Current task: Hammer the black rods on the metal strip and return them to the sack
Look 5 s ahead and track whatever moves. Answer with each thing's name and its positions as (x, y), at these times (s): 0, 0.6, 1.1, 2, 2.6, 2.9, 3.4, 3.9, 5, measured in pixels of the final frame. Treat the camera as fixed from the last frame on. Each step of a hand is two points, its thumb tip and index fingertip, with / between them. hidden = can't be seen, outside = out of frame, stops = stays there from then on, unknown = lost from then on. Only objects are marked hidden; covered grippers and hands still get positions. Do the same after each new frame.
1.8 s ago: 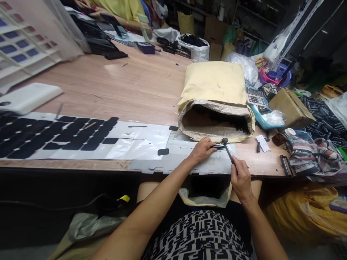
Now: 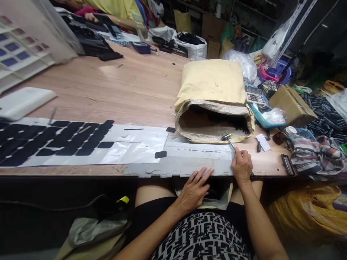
small metal hammer: (233, 146) (232, 145) (232, 146) (232, 147) (233, 148) (237, 148) (230, 156) (229, 157) (233, 145)
black rod: hidden hidden hidden hidden (218, 141) (217, 143) (217, 149) (217, 147) (218, 144)
left hand: (206, 191)/(209, 190) (213, 136)/(214, 133) (214, 118)/(210, 115) (208, 117)/(205, 117) (214, 144)/(216, 141) (215, 146)/(215, 142) (215, 151)/(215, 148) (213, 150)/(213, 148) (215, 141)/(213, 146)
right hand: (238, 156)/(235, 147) (237, 156)/(235, 148) (237, 157)/(235, 148) (237, 156)/(235, 148) (237, 154)/(236, 148) (241, 155)/(239, 148) (233, 164)/(231, 156) (232, 165)/(229, 156) (237, 153)/(236, 147)

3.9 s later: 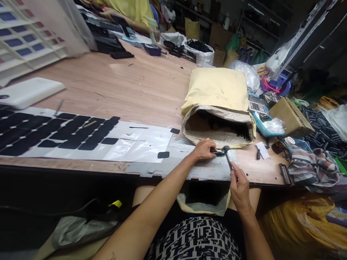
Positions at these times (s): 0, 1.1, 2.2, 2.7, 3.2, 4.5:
small metal hammer: (230, 163) (234, 152) (234, 152) (233, 153) (233, 153) (228, 163)
left hand: (215, 155)/(215, 153) (217, 146)/(214, 151) (210, 194)/(209, 190) (215, 128)/(214, 128) (214, 126)/(211, 124) (216, 154)/(216, 152)
right hand: (233, 172)/(231, 162) (237, 160)/(236, 153) (237, 161)/(236, 154) (237, 161)/(236, 154) (237, 161)/(236, 155) (232, 170)/(229, 164)

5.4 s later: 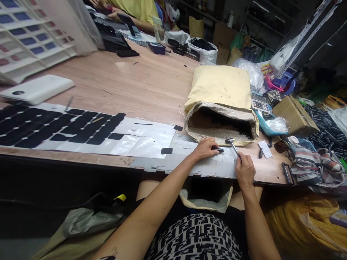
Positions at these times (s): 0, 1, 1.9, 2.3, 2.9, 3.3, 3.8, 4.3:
small metal hammer: (236, 150) (235, 150) (234, 151) (234, 151) (235, 152) (232, 161) (226, 162) (238, 151)
left hand: (218, 152)/(218, 150) (211, 196)/(212, 193) unknown
right hand: (240, 158)/(238, 153) (238, 159)/(237, 153) (238, 159)/(237, 153) (238, 160)/(237, 153) (239, 160)/(238, 154) (236, 170)/(233, 163) (231, 170)/(228, 164) (242, 158)/(241, 153)

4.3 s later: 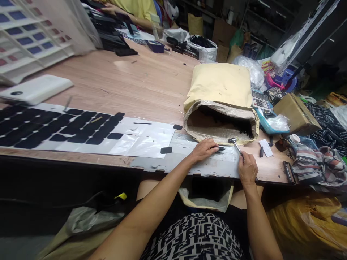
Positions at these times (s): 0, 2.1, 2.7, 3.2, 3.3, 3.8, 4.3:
small metal hammer: (239, 149) (237, 151) (238, 151) (235, 159) (235, 160) (231, 159) (238, 150)
left hand: (218, 148)/(218, 149) (220, 120)/(217, 123) (218, 152)/(218, 149) (216, 151)/(218, 148) (216, 151)/(218, 148) (217, 151)/(218, 149) (218, 147)/(217, 150)
right hand: (243, 157)/(241, 151) (241, 159)/(240, 153) (242, 159)/(240, 153) (239, 168)/(237, 161) (239, 168)/(236, 161) (236, 167)/(232, 160) (242, 158)/(240, 152)

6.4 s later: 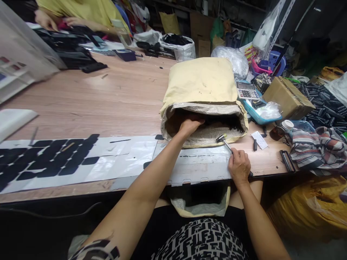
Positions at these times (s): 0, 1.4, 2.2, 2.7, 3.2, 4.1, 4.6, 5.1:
small metal hammer: (229, 147) (222, 159) (229, 144) (229, 146) (229, 146) (227, 147) (228, 147) (221, 160)
black rod: hidden (207, 150) (204, 143) (196, 141) (207, 191) hidden hidden hidden
left hand: (207, 121)/(203, 122) (207, 153)/(209, 150) (201, 142)/(204, 149) (193, 137)/(199, 144) (207, 194)/(208, 193) (205, 128)/(207, 125) (207, 152)/(207, 149) (207, 152)/(208, 149)
right hand: (234, 155)/(232, 149) (227, 167)/(223, 160) (234, 151)/(233, 146) (233, 153)/(232, 147) (233, 154)/(232, 147) (232, 155)/(231, 148) (234, 154)/(231, 147) (227, 166)/(224, 160)

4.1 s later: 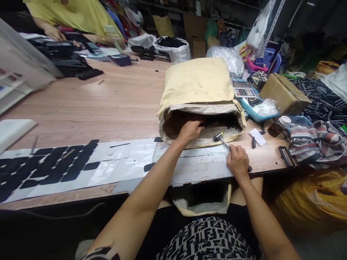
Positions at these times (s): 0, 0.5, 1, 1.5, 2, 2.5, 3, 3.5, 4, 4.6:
small metal hammer: (226, 145) (227, 145) (220, 158) (214, 158) (228, 142) (228, 142) (227, 143) (227, 144) (226, 143) (226, 150)
black rod: hidden (206, 149) (205, 148) (204, 147) (206, 144) (201, 144) (209, 195) hidden hidden hidden
black rod: hidden hidden hidden hidden hidden hidden hidden hidden (206, 133) (207, 149)
left hand: (203, 128)/(205, 125) (206, 152)/(206, 148) (207, 151)/(207, 148) (207, 151)/(206, 149) (203, 143)/(203, 149) (198, 141)/(201, 148) (205, 194)/(207, 193) (205, 123)/(208, 119) (205, 137)/(205, 133) (206, 151)/(206, 149)
right hand: (231, 152)/(230, 146) (233, 151)/(230, 145) (226, 164)/(223, 158) (221, 164)/(217, 159) (233, 149)/(231, 144) (233, 150)/(231, 144) (232, 150)/(231, 144) (232, 151)/(230, 145) (232, 151)/(230, 145) (231, 155)/(228, 148)

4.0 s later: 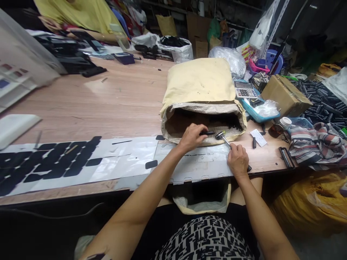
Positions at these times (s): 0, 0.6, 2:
black rod: (208, 133) (208, 148) (203, 140)
left hand: (206, 136)/(207, 132) (207, 150)/(207, 148) (199, 138)/(201, 146)

